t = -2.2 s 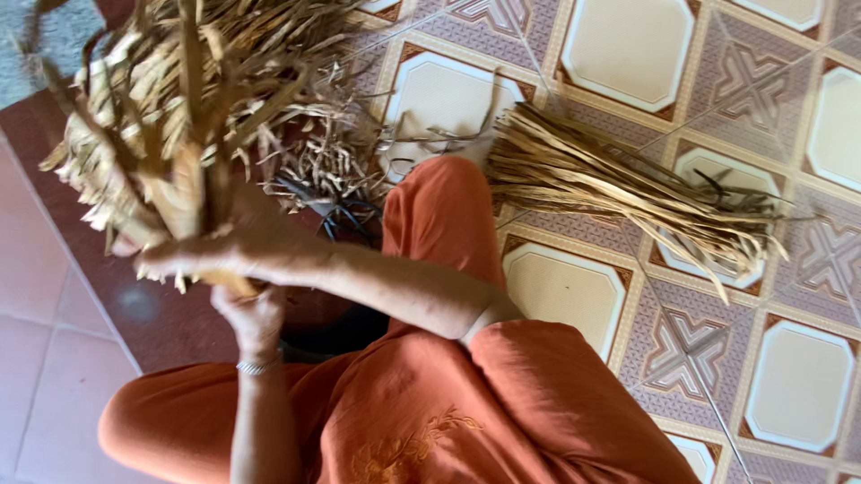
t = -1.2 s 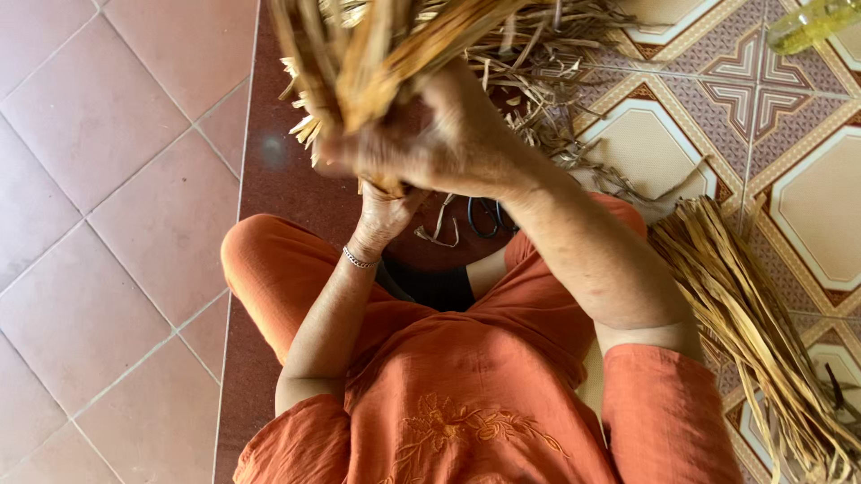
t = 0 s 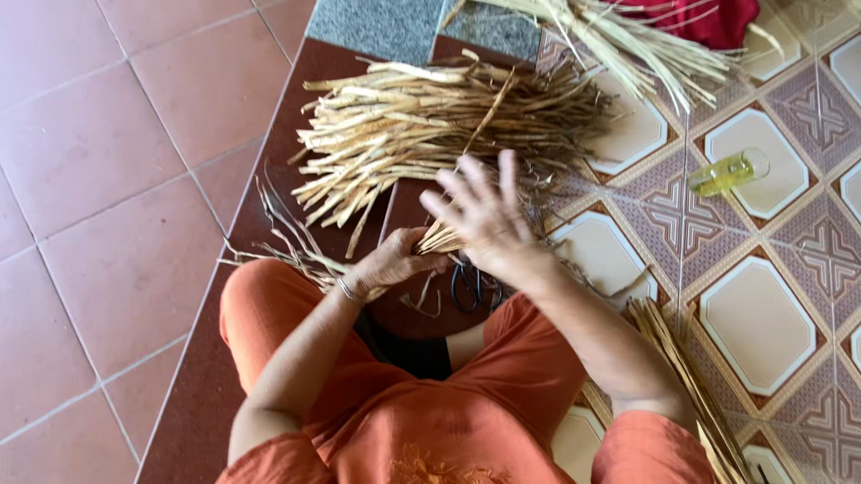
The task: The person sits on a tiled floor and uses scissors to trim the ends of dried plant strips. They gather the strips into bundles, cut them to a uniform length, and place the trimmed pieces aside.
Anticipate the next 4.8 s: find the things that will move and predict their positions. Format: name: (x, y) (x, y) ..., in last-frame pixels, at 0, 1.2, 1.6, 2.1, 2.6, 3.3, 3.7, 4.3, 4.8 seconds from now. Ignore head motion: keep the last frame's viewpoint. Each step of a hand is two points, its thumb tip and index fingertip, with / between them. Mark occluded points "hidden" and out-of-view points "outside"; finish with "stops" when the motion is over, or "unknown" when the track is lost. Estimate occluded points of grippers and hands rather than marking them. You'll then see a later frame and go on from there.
bundle of dried plant strips: (393, 261) (409, 242) (425, 232) (420, 242) (397, 236) (383, 234) (398, 240) stops
black-handled scissors: (470, 276) (470, 276) (470, 276) (470, 276) (470, 276) (488, 259) (487, 262) (471, 251) (481, 258)
left hand: (450, 265)/(448, 251) (446, 241)/(441, 222) (452, 251)/(447, 223) (449, 244)/(451, 228) (424, 214)/(429, 215) (406, 211)/(412, 206) (424, 225)/(429, 214) (428, 230)/(432, 217) (428, 226)/(428, 211)
right hand: (456, 241)/(432, 198) (436, 206)/(450, 185) (452, 190)/(462, 193) (501, 164)/(482, 115) (475, 253)/(478, 251) (486, 263)/(496, 258) (496, 284)/(476, 260) (472, 271)/(461, 237) (477, 278)/(465, 247)

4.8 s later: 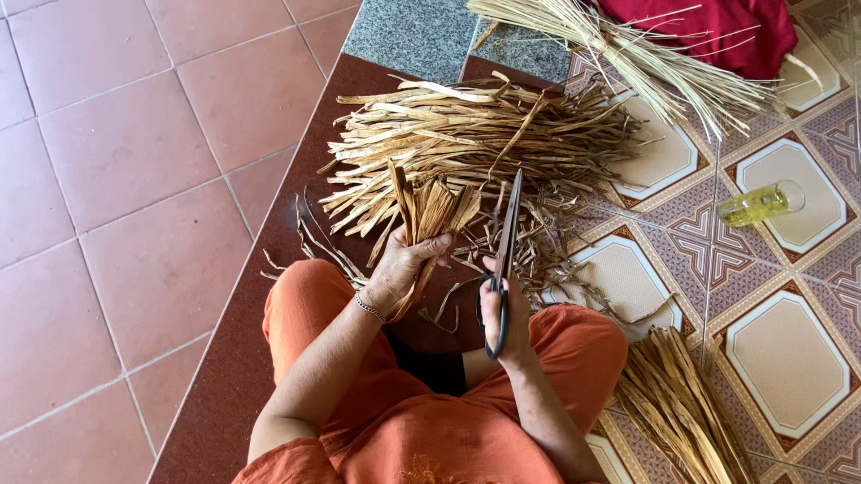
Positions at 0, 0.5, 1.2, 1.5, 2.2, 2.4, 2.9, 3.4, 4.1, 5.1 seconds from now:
bundle of dried plant strips: (417, 255) (421, 258) (425, 259) (430, 258) (433, 258) stops
black-handled scissors: (500, 273) (487, 274) (480, 279) (485, 277) (495, 277) (506, 288) (496, 283) (507, 275) (549, 280) (546, 283)
left hand: (446, 240)/(447, 226) (451, 244)/(451, 235) (457, 240)/(456, 236) (443, 226)/(453, 244) (447, 223)/(457, 242) (442, 219)/(457, 243) (443, 216)/(463, 247) (449, 220)/(452, 271) (486, 252)/(461, 210) (493, 265)/(465, 216)
right hand: (493, 294)/(481, 263) (486, 293)/(474, 258) (484, 307)/(478, 265) (471, 295)/(481, 254) (481, 294)/(479, 270) (489, 307)/(491, 274) (476, 297)/(488, 259) (478, 292)/(497, 257) (519, 304)/(527, 259) (500, 301)/(514, 256)

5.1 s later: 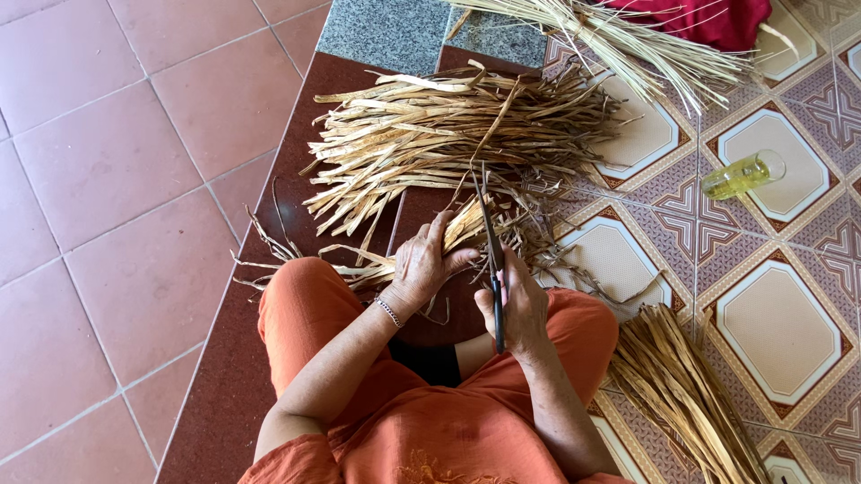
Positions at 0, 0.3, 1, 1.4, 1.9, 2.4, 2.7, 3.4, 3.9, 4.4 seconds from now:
bundle of dried plant strips: (422, 255) (426, 256) (416, 260) (413, 254) (416, 256) (414, 256) (412, 254) (406, 248) (408, 249) (413, 251)
black-handled scissors: (494, 266) (498, 265) (518, 255) (526, 245) (485, 214) (494, 205) (526, 215) (464, 285) (465, 272) (468, 264)
left hand: (478, 255)/(447, 209) (475, 264)/(450, 209) (452, 256)/(449, 218) (456, 255)/(455, 229) (448, 250)/(453, 239) (442, 236)/(451, 239) (449, 248)/(450, 246) (443, 230)/(440, 223) (440, 229)/(442, 220) (449, 246)/(450, 230)
right hand: (485, 291)/(497, 245) (488, 282)/(493, 252) (498, 266)/(521, 216) (512, 262)/(525, 223) (467, 239)/(487, 201) (482, 232)/(494, 206) (520, 248)/(513, 208) (470, 311)/(462, 273) (452, 294)/(476, 256) (459, 286)/(478, 253)

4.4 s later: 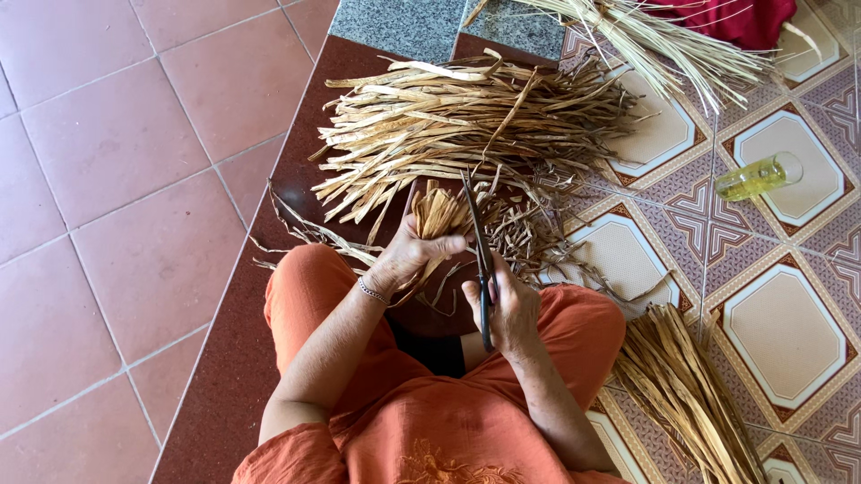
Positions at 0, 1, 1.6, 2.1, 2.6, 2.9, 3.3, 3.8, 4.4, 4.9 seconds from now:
bundle of dried plant strips: (422, 245) (411, 244) (412, 238) (429, 253) (447, 224) (446, 245) (457, 267) (406, 238) (446, 236) (434, 239)
left hand: (459, 241)/(461, 224) (433, 216)/(441, 224) (451, 220)/(457, 211) (487, 233)/(466, 173) (450, 268)/(484, 246) (426, 220)/(458, 215) (393, 199)/(398, 200) (385, 132)/(382, 137) (460, 211)/(459, 164) (458, 247)/(466, 220)
right hand: (469, 282)/(488, 249) (484, 286)/(486, 253) (476, 279)/(491, 248) (474, 234)/(468, 195) (560, 185)/(532, 197) (550, 250)/(532, 267) (579, 324)/(567, 322) (447, 356)/(443, 331) (488, 207)/(492, 209) (478, 227)/(477, 219)

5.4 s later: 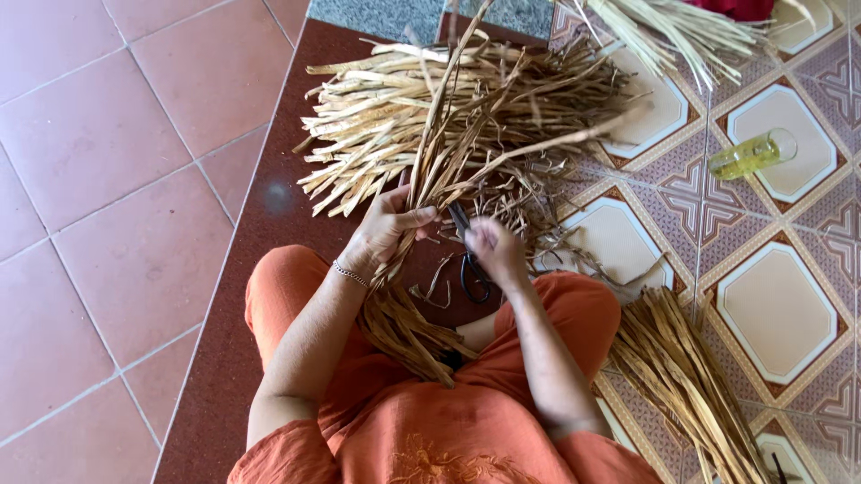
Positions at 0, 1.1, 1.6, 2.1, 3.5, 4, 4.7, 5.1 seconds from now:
bundle of dried plant strips: (410, 226) (409, 224) (412, 227) (399, 229) (396, 221) (400, 229) (390, 216) (392, 220)
black-handled scissors: (471, 253) (497, 266) (489, 257) (536, 251) (609, 267) (564, 254) (548, 287) (511, 296)
left hand: (432, 212)/(434, 200) (435, 211)/(438, 212) (439, 217)/(442, 215) (429, 219)/(428, 219) (420, 214)/(419, 201) (428, 231)/(429, 231) (413, 207)/(414, 215) (420, 213)/(418, 214)
right hand: (467, 236)/(469, 229) (497, 292)/(492, 258) (476, 274)/(489, 239) (521, 272)/(531, 234) (619, 284)/(582, 242) (582, 264)/(534, 239) (570, 292)/(518, 283) (516, 325)/(502, 290)

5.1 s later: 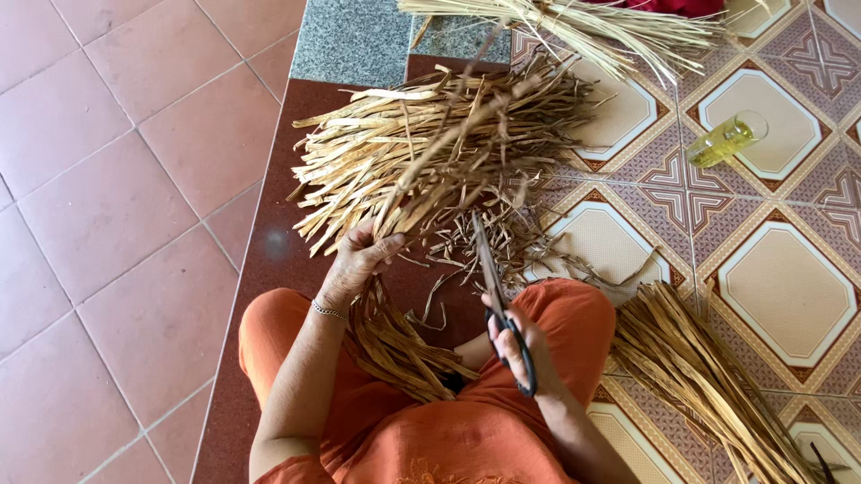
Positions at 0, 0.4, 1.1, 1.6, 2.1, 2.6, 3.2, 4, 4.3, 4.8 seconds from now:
bundle of dried plant strips: (374, 249) (379, 257) (381, 255) (386, 254) (385, 258) (388, 265) (396, 285) (358, 262) (355, 266) (357, 274)
black-handled scissors: (496, 307) (530, 263) (525, 281) (535, 268) (531, 272) (531, 269) (538, 255) (544, 284) (520, 281) (520, 268)
left hand: (400, 238)/(398, 239) (410, 257)/(413, 247) (411, 253)/(413, 248) (413, 256)/(416, 250) (409, 249)/(417, 253) (421, 267)/(429, 253) (433, 294)/(446, 272) (374, 240)/(370, 251) (372, 249)/(368, 253) (377, 265)/(373, 260)
right hand: (507, 334)/(492, 301) (516, 285)/(532, 249) (518, 300)/(516, 277) (536, 288)/(521, 254) (527, 286)/(524, 275) (529, 286)/(517, 266) (550, 274)/(535, 273) (558, 316)/(524, 267) (544, 306)/(501, 266) (549, 295)/(503, 255)

